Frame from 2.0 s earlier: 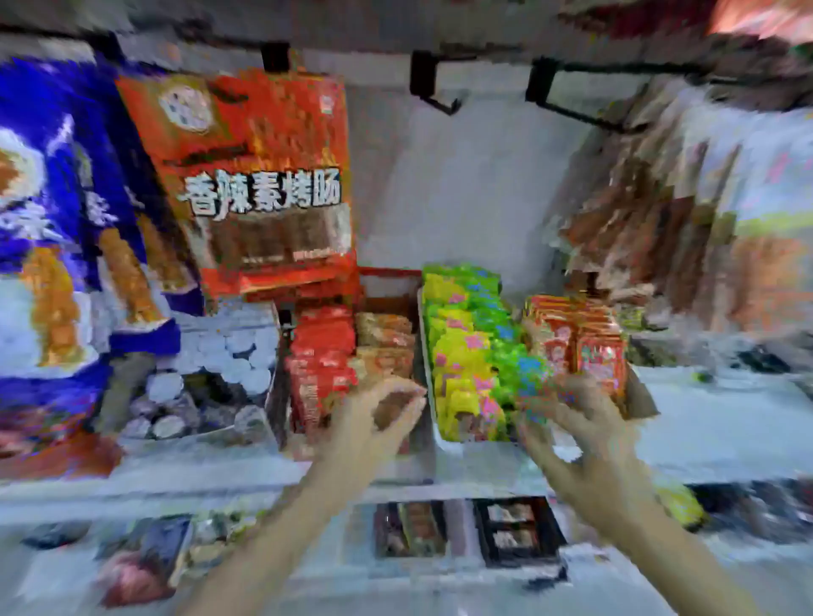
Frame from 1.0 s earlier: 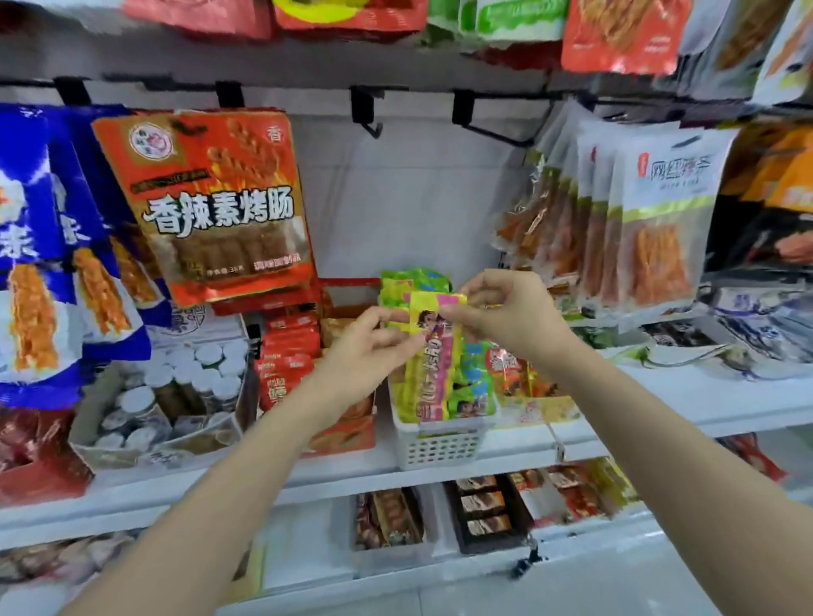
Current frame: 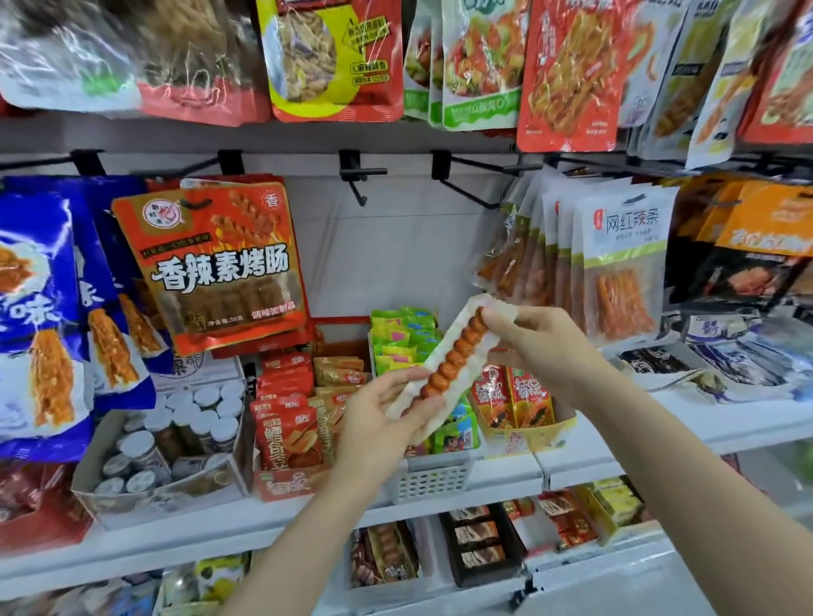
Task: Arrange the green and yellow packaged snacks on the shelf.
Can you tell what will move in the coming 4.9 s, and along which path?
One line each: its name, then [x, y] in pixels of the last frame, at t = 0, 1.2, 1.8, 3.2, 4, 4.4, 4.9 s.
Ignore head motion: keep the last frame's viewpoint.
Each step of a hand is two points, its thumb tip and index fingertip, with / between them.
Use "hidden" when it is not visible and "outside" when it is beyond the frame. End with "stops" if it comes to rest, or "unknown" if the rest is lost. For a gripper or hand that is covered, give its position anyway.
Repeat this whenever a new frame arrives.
yellow and pink sausage snack packet: [453, 363] [432, 362] [421, 431] [408, 441] stops
left hand: [440, 398]/[435, 371] [407, 410]/[401, 406] [380, 441]/[381, 430] [405, 377]/[401, 384] [421, 383]/[410, 367] [381, 361]/[401, 355] [401, 376]/[397, 364]
right hand: [483, 308]/[470, 328] [455, 326]/[455, 321] [425, 404]/[429, 394] [469, 267]/[470, 270] [467, 255]/[443, 281] [466, 273]/[456, 272] [495, 257]/[459, 249]

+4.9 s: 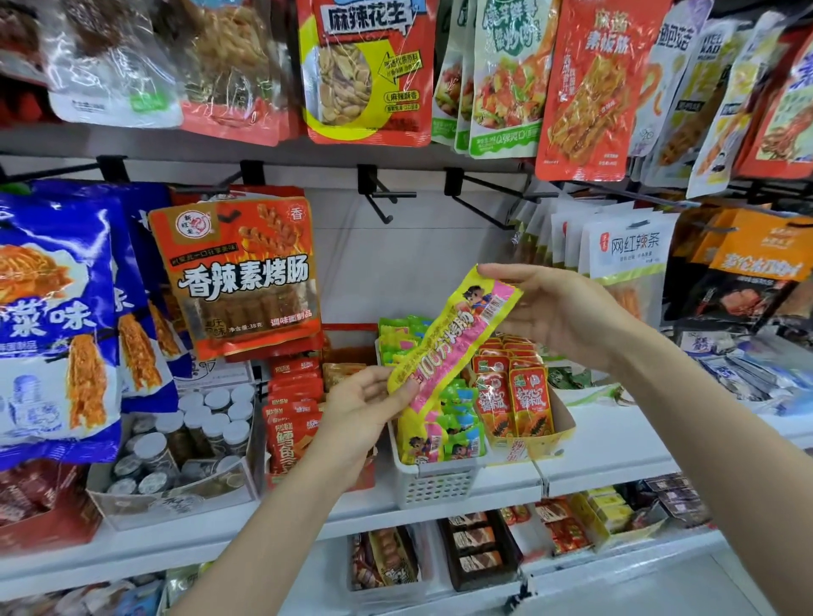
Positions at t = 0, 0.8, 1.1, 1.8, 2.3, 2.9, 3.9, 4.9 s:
yellow and pink sausage snack packet: [453, 339] [457, 370] [438, 414] [422, 423] hidden hidden hidden hidden
yellow and pink sausage snack packet: hidden hidden hidden hidden [421, 416] [456, 347] [453, 351] [448, 348]
left hand: [418, 386]/[413, 374] [415, 444]/[413, 435] [405, 443]/[404, 438] [410, 446]/[413, 444] [413, 439]/[416, 431] [418, 396]/[423, 390] [424, 382]/[420, 357] [421, 405]/[395, 373]
right hand: [511, 276]/[477, 268] [494, 339]/[491, 345] [444, 391]/[446, 382] [439, 389]/[436, 391] [420, 397]/[424, 392] [472, 279]/[476, 281] [484, 301]/[475, 276] [481, 309]/[476, 302]

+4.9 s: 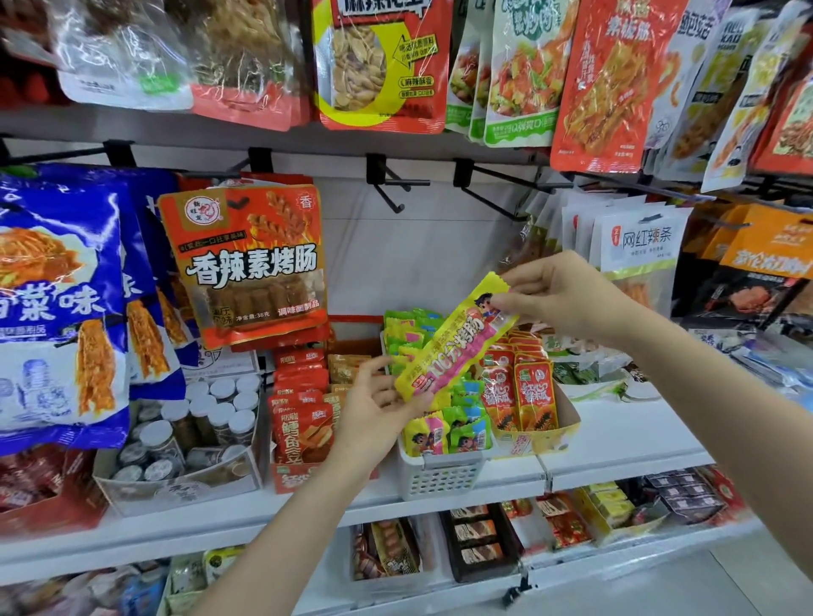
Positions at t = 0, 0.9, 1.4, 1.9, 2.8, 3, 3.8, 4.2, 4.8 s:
yellow and pink sausage snack packet: [457, 340] [430, 404] [428, 415] hidden hidden hidden hidden hidden hidden
yellow and pink sausage snack packet: hidden hidden hidden [428, 408] [465, 328] [466, 337] [457, 345] [449, 324] [446, 345]
left hand: [429, 397]/[402, 365] [410, 430]/[413, 423] [423, 424]/[417, 431] [423, 428]/[423, 408] [425, 385]/[426, 399] [428, 384]/[430, 387] [420, 388]/[426, 369] [398, 360]/[440, 378] [399, 380]/[396, 364]
right hand: [492, 301]/[486, 294] [433, 389]/[434, 376] [423, 398]/[421, 392] [433, 400]/[434, 396] [506, 270]/[507, 275] [508, 276]/[506, 280] [495, 284]/[487, 272] [497, 278]/[485, 266] [487, 299]/[477, 275]

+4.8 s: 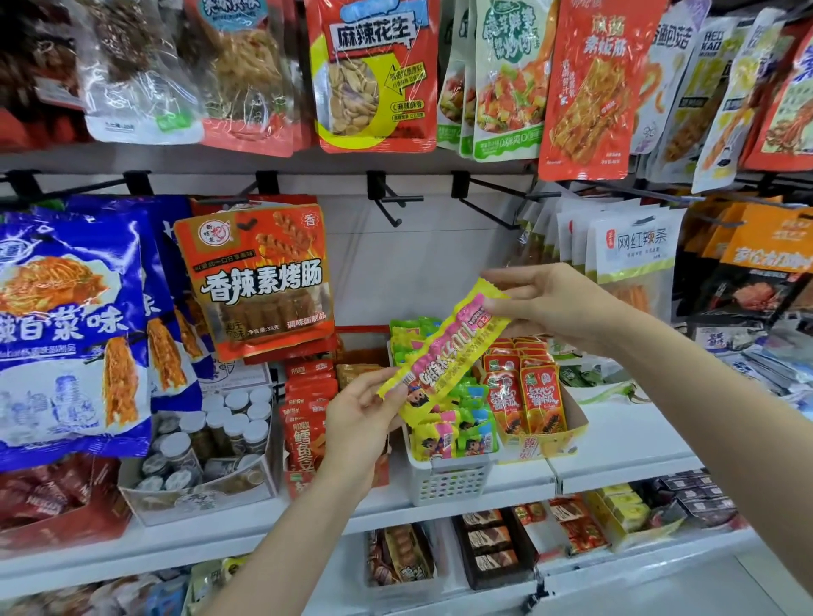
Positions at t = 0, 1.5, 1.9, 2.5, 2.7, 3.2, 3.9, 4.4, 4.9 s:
yellow and pink sausage snack packet: [447, 351] [461, 376] [465, 367] [452, 380] [461, 387] [435, 416] hidden hidden hidden
yellow and pink sausage snack packet: hidden hidden hidden hidden hidden hidden [433, 411] [472, 333] [479, 331]
left hand: [403, 386]/[400, 370] [423, 447]/[427, 448] [423, 454]/[428, 454] [426, 450]/[433, 449] [422, 445]/[429, 441] [430, 436]/[426, 442] [424, 428]/[420, 438] [423, 405]/[421, 411] [441, 380]/[444, 376]
right hand: [484, 305]/[474, 282] [483, 336]/[485, 324] [492, 320]/[495, 305] [478, 337]/[475, 325] [473, 351]/[468, 338] [432, 416]/[430, 407] [434, 413]/[436, 403] [492, 289]/[499, 292] [507, 269]/[508, 275]

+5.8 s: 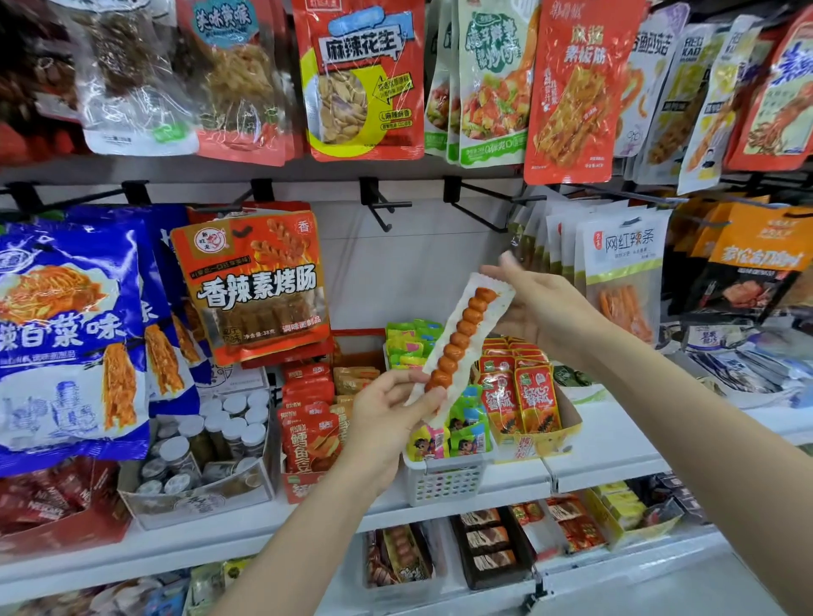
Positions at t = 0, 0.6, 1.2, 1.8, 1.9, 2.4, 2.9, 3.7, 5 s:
yellow and pink sausage snack packet: [461, 343] [452, 343] [461, 337] [442, 387] [434, 399] [426, 418] hidden hidden hidden
yellow and pink sausage snack packet: hidden hidden hidden hidden hidden hidden [429, 403] [464, 321] [465, 346]
left hand: [445, 394]/[430, 382] [430, 376]/[451, 379] [421, 405]/[398, 375] [425, 448]/[427, 421] [425, 445]/[426, 421] [423, 434]/[418, 430] [428, 433]/[429, 409] [403, 386]/[413, 388] [419, 379]/[435, 371]
right hand: [493, 266]/[476, 277] [485, 293]/[472, 284] [500, 306]/[494, 290] [460, 352]/[457, 336] [445, 370]/[441, 355] [420, 412]/[420, 409] [427, 402]/[438, 391] [487, 270]/[487, 274] [489, 293]/[482, 270]

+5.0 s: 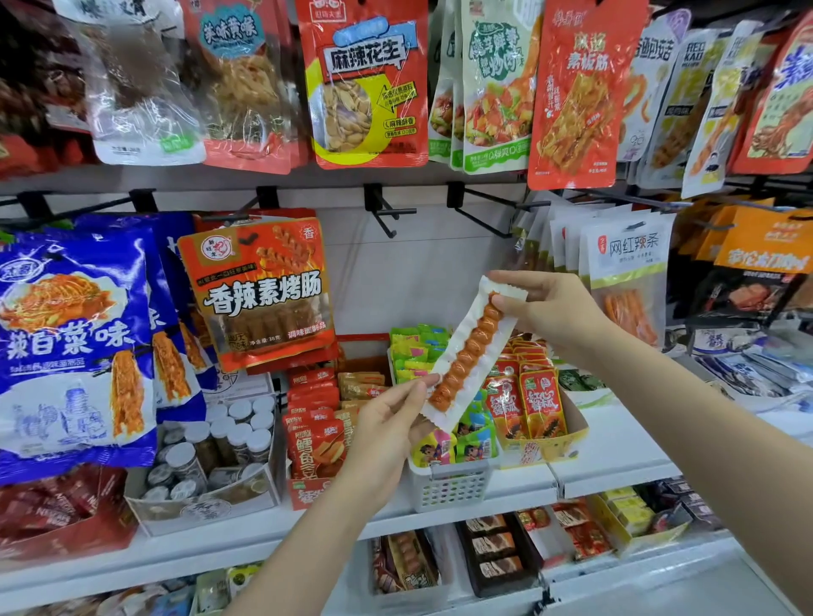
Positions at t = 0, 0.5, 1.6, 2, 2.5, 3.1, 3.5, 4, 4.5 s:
yellow and pink sausage snack packet: [470, 352] [453, 341] [457, 352] [427, 409] hidden hidden hidden hidden hidden
yellow and pink sausage snack packet: hidden hidden hidden hidden [425, 393] [435, 378] [482, 330] [470, 319] [461, 333]
left hand: [425, 385]/[441, 377] [427, 393]/[449, 392] [445, 446]/[439, 418] [438, 451]/[433, 429] [436, 447]/[431, 431] [436, 448]/[433, 430] [429, 393]/[420, 384] [417, 363]/[422, 359] [422, 383]/[416, 394]
right hand: [494, 298]/[487, 275] [489, 295]/[488, 280] [480, 324]/[478, 325] [421, 410]/[429, 394] [437, 377]/[438, 375] [443, 353]/[458, 350] [496, 294]/[504, 290] [496, 269]/[493, 267] [489, 274]/[488, 274]

